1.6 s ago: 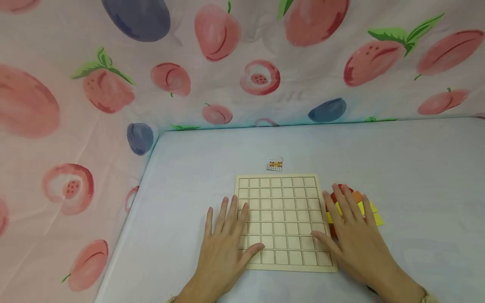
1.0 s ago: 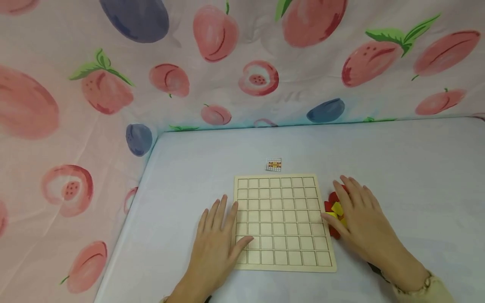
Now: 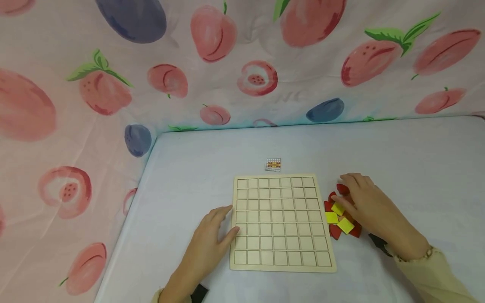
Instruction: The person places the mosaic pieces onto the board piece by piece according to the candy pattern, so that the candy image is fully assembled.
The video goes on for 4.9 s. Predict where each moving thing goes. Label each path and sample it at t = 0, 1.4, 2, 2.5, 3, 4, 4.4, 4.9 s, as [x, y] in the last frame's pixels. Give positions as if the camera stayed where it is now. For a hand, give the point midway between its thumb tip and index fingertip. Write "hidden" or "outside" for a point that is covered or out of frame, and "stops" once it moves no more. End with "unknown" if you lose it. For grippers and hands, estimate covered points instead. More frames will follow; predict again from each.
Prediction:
red quarter-circle tile: [343, 189] [341, 186] [328, 190] [316, 197] [313, 205] stops
right hand: [337, 190] [341, 192] [331, 193] [316, 199] [311, 205] [311, 204] [323, 199] [329, 200]

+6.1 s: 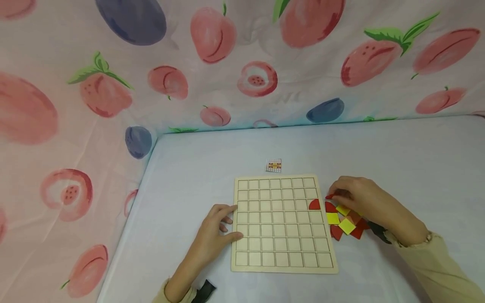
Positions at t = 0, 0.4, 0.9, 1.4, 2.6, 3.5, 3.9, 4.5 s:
red quarter-circle tile: [330, 197] [330, 199] [325, 215] [319, 227] stops
right hand: [331, 201] [331, 202] [325, 220] [321, 232] [319, 234] [332, 221] stops

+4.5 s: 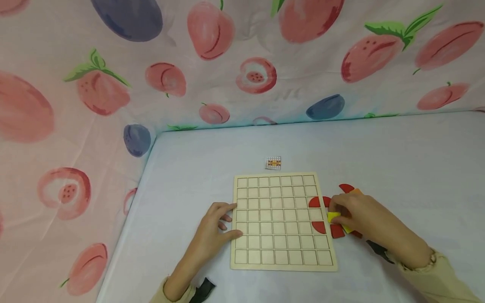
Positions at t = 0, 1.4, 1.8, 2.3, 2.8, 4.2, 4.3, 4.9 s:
yellow square tile: [333, 217] [317, 215] stops
red quarter-circle tile: [327, 202] hidden hidden hidden [329, 201] [322, 198] [318, 197] [304, 199]
right hand: [331, 220] [314, 215] [313, 214] [313, 212] [322, 206] [321, 201] [318, 201] [304, 200]

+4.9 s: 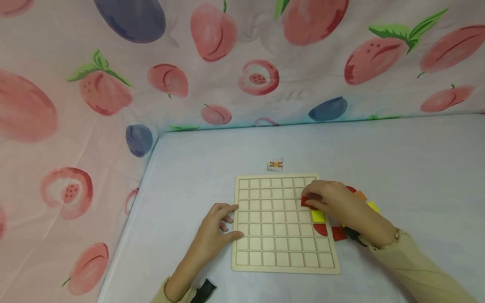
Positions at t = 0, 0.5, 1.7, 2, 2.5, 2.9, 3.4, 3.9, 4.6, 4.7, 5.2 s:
orange square tile: [361, 195] [361, 195] [361, 195] [361, 195] [361, 195] [358, 197] [359, 198] [362, 200] [344, 196] [338, 195] [314, 202]
right hand: [305, 202] [302, 204] [317, 198] [329, 197] [349, 197] [355, 197] [356, 199] [359, 203] [342, 198] [337, 199] [314, 205]

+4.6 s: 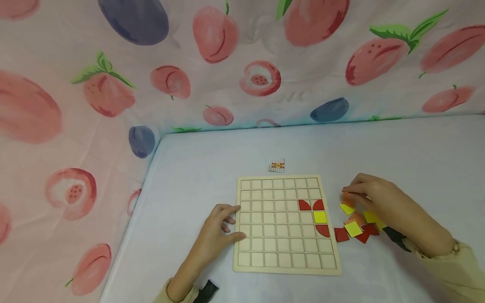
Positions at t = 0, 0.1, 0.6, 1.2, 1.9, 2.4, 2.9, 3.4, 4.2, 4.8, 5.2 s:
orange square tile: [346, 196] [340, 196] [317, 202] [307, 217] stops
yellow square tile: [353, 229] [353, 229] [353, 229] [353, 229] [353, 229] [353, 229] [353, 229] [355, 234] [356, 240] stops
orange square tile: [356, 219] [356, 219] hidden hidden hidden hidden hidden hidden [356, 224] [343, 220] [343, 218]
right hand: [344, 199] [339, 200] [317, 206] [304, 218] [304, 214] [321, 211] [336, 217] [344, 220] [351, 229] [341, 222] [342, 219]

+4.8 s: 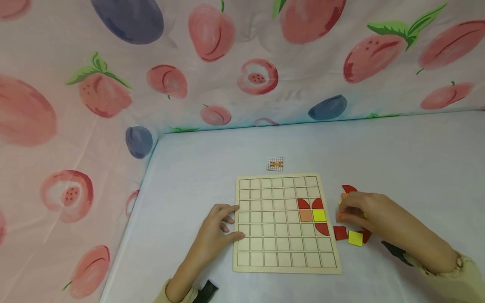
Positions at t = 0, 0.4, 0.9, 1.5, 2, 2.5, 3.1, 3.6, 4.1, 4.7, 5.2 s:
red quarter-circle tile: [349, 189] [349, 189] [349, 189] [349, 187] [353, 192] [350, 189] [326, 210] [312, 226] [307, 229] stops
right hand: [341, 221] [341, 218] [344, 204] [346, 192] [350, 196] [344, 193] [325, 215] [311, 231] [308, 235] [313, 230] [329, 220]

